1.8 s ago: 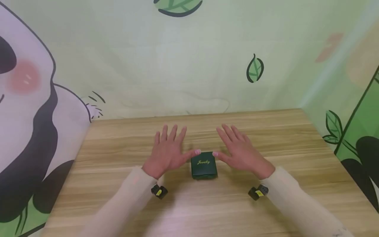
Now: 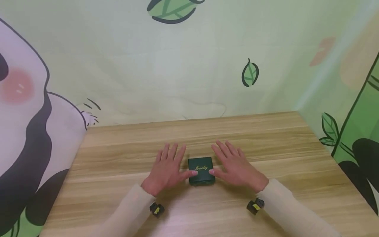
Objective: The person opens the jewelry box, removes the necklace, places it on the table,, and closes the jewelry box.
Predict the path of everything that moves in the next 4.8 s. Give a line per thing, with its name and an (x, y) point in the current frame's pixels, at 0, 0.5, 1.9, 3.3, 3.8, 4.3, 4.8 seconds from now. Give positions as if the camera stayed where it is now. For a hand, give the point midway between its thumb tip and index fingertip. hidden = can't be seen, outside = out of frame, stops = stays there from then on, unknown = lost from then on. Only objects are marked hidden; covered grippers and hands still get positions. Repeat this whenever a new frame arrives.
left hand: (188, 155) (188, 158) (187, 166) stops

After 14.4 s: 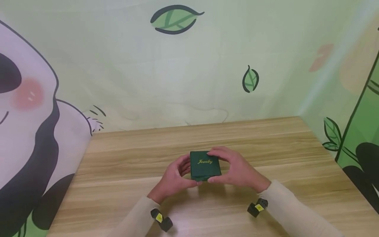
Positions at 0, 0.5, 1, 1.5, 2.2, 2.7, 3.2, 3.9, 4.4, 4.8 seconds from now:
green jewelry box base with necklace on black lining: hidden hidden hidden (203, 180) (203, 180) (203, 180) (203, 179) (201, 174) (200, 172) (199, 169)

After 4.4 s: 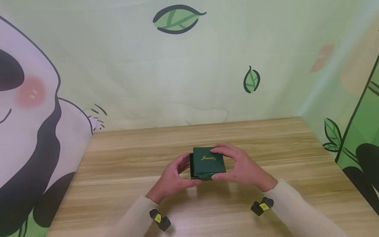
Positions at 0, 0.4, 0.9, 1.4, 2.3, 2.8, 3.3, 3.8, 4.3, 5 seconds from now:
green jewelry box lid with gold lettering: (210, 160) (211, 160) (213, 159) (217, 159) (222, 158) (225, 157) (232, 157) (236, 157) (236, 161) (235, 166)
green jewelry box base with necklace on black lining: (201, 171) (200, 169) (199, 167) stops

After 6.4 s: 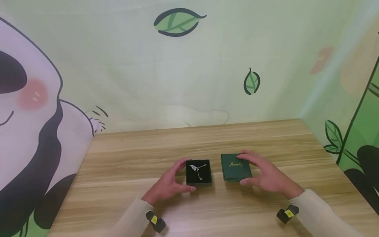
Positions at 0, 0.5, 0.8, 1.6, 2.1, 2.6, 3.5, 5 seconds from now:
green jewelry box lid with gold lettering: (236, 167) (236, 166) (236, 166) (235, 165) (236, 165) (237, 168) (236, 173) (236, 176)
green jewelry box base with necklace on black lining: (198, 172) (198, 175) (199, 177) (199, 179) stops

